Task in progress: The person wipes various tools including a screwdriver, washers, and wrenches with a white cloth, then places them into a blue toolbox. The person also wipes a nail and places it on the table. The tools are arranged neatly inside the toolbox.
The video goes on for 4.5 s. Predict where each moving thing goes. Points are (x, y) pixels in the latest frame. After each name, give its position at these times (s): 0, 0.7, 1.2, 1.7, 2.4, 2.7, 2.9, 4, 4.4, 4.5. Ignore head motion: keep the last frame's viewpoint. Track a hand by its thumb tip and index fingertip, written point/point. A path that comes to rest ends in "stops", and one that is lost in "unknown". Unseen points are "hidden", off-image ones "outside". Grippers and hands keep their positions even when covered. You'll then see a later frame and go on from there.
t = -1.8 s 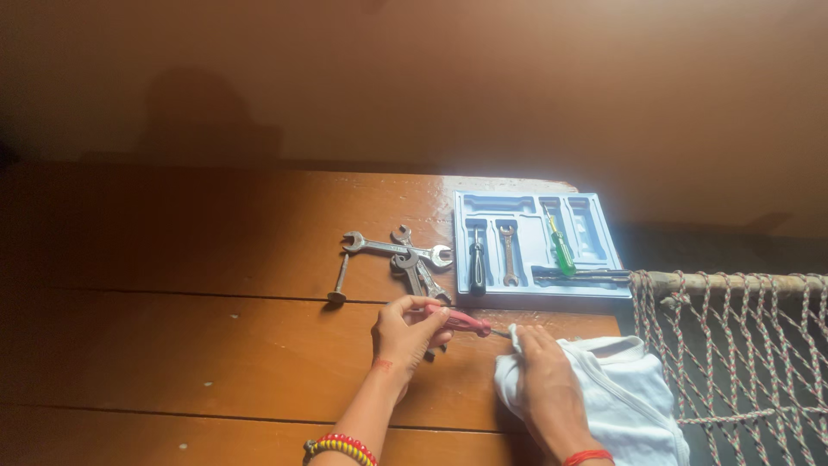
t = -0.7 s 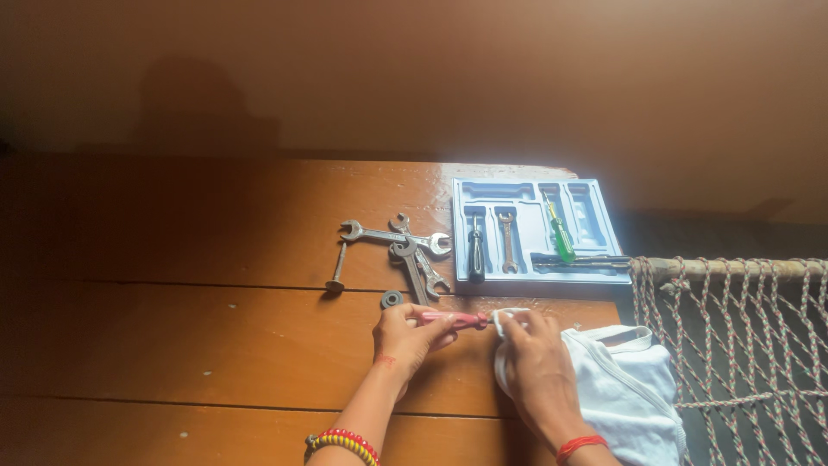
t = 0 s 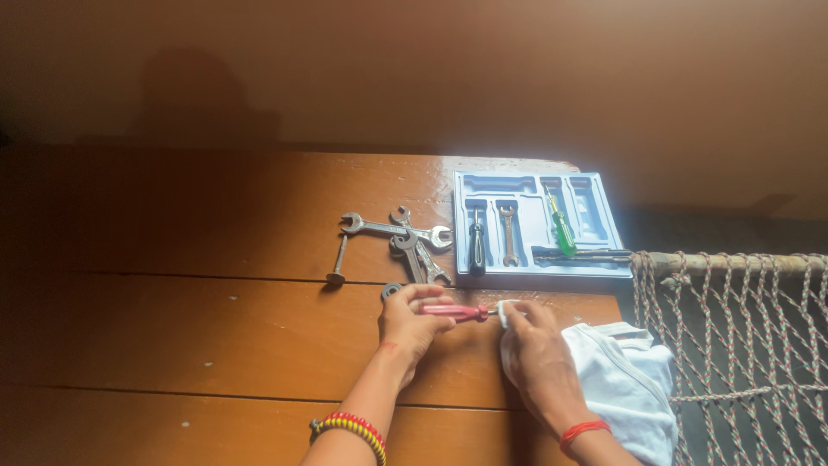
red-handled screwdriver: (471, 312) (467, 310) (470, 310) (470, 305) (469, 311) (468, 313) (467, 313) (458, 317) (454, 311) (449, 308)
left hand: (451, 321)/(444, 291) (451, 307)/(444, 301) (450, 300)/(442, 305) (451, 301)/(445, 287) (444, 317)/(439, 296) (453, 307)/(441, 302) (447, 311)/(437, 287) (449, 311)/(443, 305) (437, 297)/(436, 310) (429, 290)/(434, 305)
right hand: (512, 333)/(504, 308) (508, 336)/(499, 309) (503, 328)/(495, 307) (527, 333)/(524, 309) (519, 341)/(517, 310) (500, 335)/(490, 311) (511, 340)/(506, 311) (504, 340)/(494, 315) (522, 339)/(522, 320) (531, 341)/(525, 321)

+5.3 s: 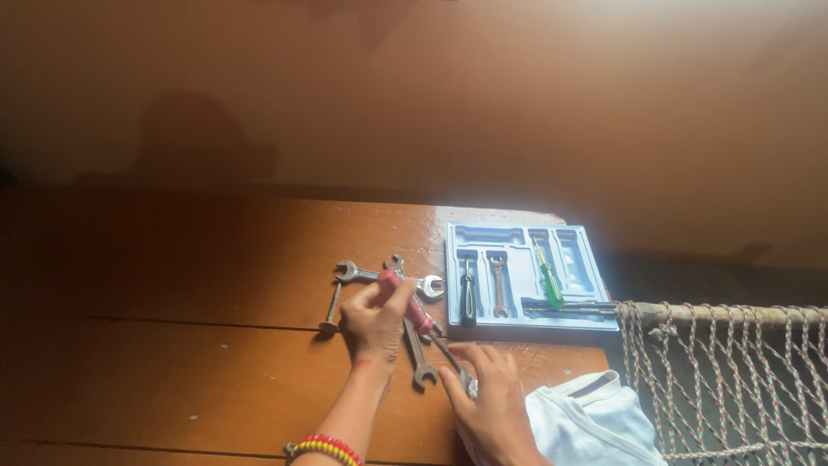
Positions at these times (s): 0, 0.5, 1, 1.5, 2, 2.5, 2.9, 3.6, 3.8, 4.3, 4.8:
red-handled screwdriver: (419, 317) (503, 278) (613, 273) (591, 290) (603, 280) (599, 289) (592, 283) (588, 271) stops
white cloth: (576, 425) (583, 390) (583, 390) (583, 390) (583, 390) (583, 390) (583, 390) (583, 390) (583, 390) (583, 390) (572, 397)
left hand: (411, 281)/(410, 294) (517, 290)/(507, 279) (548, 282)/(537, 273) (547, 315)/(544, 295) (563, 322)/(556, 293) (567, 319)/(563, 297) (563, 316)/(563, 297) (500, 301)/(498, 292) (462, 306)/(460, 300) (398, 340)/(398, 320) (384, 359)/(380, 342)
right hand: (444, 369)/(451, 347) (492, 310)/(497, 290) (601, 274)/(603, 267) (597, 298)/(601, 298) (601, 289)/(613, 299) (593, 301)/(609, 312) (585, 293)/(600, 295) (525, 292)/(534, 288) (497, 307)/(503, 300) (461, 362)/(465, 360) (465, 400)/(474, 396)

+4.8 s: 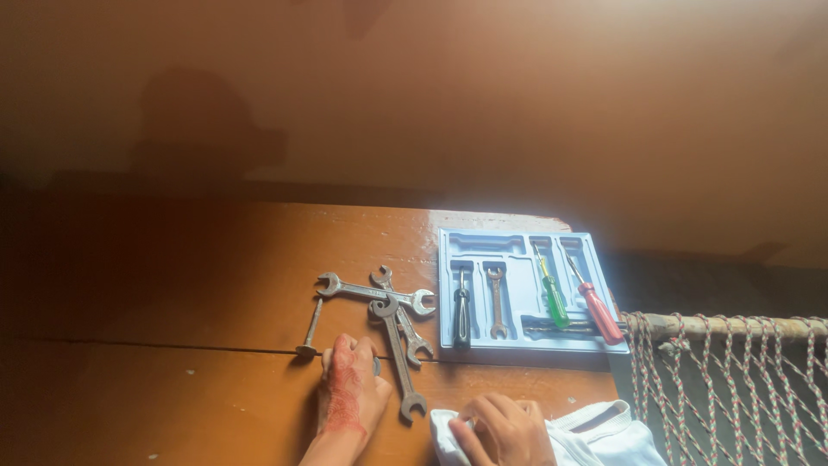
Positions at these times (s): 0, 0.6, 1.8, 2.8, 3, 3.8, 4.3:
white cloth: (580, 438) (599, 449) outside outside outside stops
thick dark round washer: (374, 365) (395, 356) (482, 375) (488, 375) (490, 377) (490, 379) (498, 386)
left hand: (372, 380)/(368, 362) (399, 359)/(398, 348) (476, 353)/(490, 363) (473, 352)/(486, 356) (478, 355)/(493, 361) (474, 352)/(488, 365) (483, 360)/(497, 369)
right hand: (460, 427)/(470, 422) (504, 431)/(501, 408) (499, 404)/(492, 368) (505, 391)/(500, 370) (505, 390)/(500, 363) (508, 397)/(503, 371) (507, 378)/(507, 371)

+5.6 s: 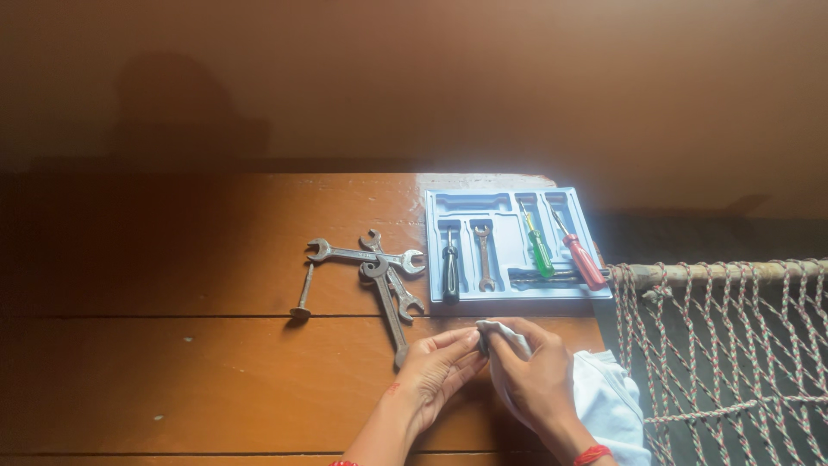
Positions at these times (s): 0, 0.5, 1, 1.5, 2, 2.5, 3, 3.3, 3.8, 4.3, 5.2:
white cloth: (589, 401) (592, 394) (583, 394) (583, 394) (573, 399) (545, 381) stops
thick dark round washer: (483, 340) (474, 337) (466, 329) (469, 327) (466, 326) (481, 313) (512, 266) (517, 249) (519, 249) (503, 231) (503, 231)
dark open-ended wrench: (388, 312) (388, 312) (388, 312) (388, 312) (388, 312) (388, 312) (388, 312) (388, 312) (388, 312) (388, 312) (365, 311)
left hand: (470, 337)/(480, 333) (465, 327)/(474, 332) (455, 325)/(465, 326) (458, 320)/(468, 321) (466, 317)/(460, 305) (473, 315)/(468, 307) (486, 286)/(495, 268) (502, 272)/(498, 260) (483, 245)/(497, 260) (481, 238)/(497, 255) (416, 288)/(412, 283)
right hand: (495, 334)/(492, 322) (506, 334)/(498, 326) (483, 356)/(468, 343) (484, 349)/(478, 337) (465, 354)/(464, 345) (498, 319)/(491, 311) (524, 282)/(524, 278) (526, 263)/(530, 260) (526, 272)/(533, 263) (521, 271)/(526, 251) (448, 279)/(442, 268)

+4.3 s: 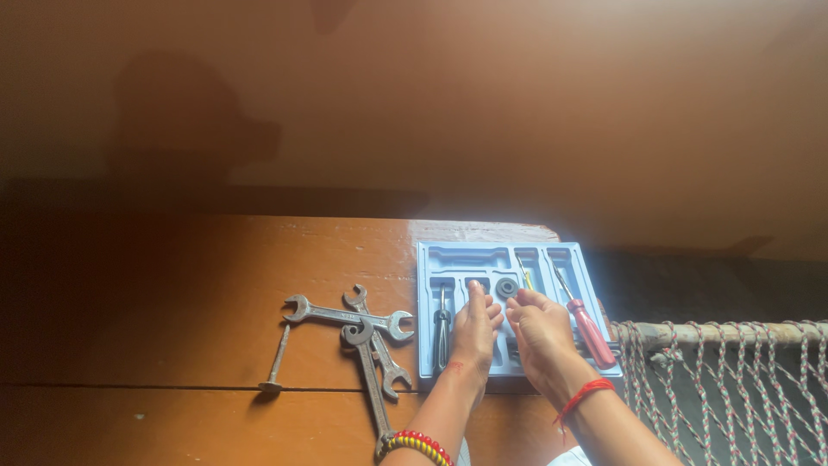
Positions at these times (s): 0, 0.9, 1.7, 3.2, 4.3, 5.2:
white cloth: (567, 458) (567, 458) (567, 458) (567, 458) outside outside
dark open-ended wrench: (373, 387) (338, 379) (339, 379) (298, 407) stops
left hand: (470, 282)/(486, 296) (399, 336)/(396, 330) (366, 386)/(341, 366) (331, 310)/(335, 311) (399, 377)/(404, 380) (444, 399)/(450, 393)
right hand: (512, 316)/(517, 292) (433, 332)/(427, 318) (399, 395)/(389, 366) (386, 400)/(378, 363) outside/(428, 447) (461, 425)/(458, 404)

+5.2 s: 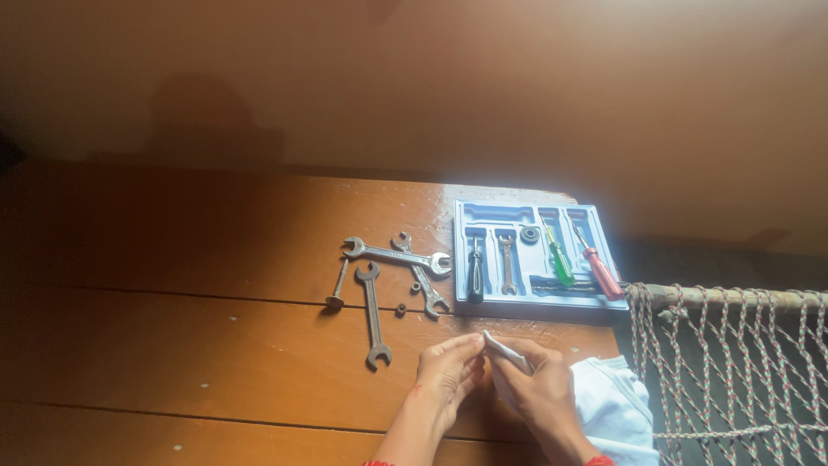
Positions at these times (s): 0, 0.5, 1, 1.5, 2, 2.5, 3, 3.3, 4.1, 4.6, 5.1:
white cloth: (595, 408) (594, 404) (599, 404) (597, 403) (598, 405) (602, 406) (604, 407) (607, 409) (614, 402) (615, 400) (612, 395)
small silver metal nut: hidden hidden (496, 348) (487, 354) (492, 351) (498, 353) (489, 339) (492, 327) (507, 340) (505, 335) hidden
left hand: (479, 338)/(484, 336) (482, 340)/(497, 337) (497, 360)/(501, 342) (498, 372)/(488, 342) (485, 347)/(488, 338) (491, 355)/(491, 343) (480, 342)/(486, 329) (485, 329)/(495, 317) (501, 325)/(515, 324) (499, 316)/(512, 318) (494, 315)/(506, 317)
right hand: (495, 355)/(492, 341) (493, 345)/(493, 334) (506, 338)/(510, 332) (502, 346)/(501, 340) (506, 350)/(507, 345) (508, 344)/(516, 340) (503, 345)/(504, 338) (505, 331)/(504, 317) (520, 333)/(523, 326) (517, 332)/(515, 325) (514, 340)/(509, 326)

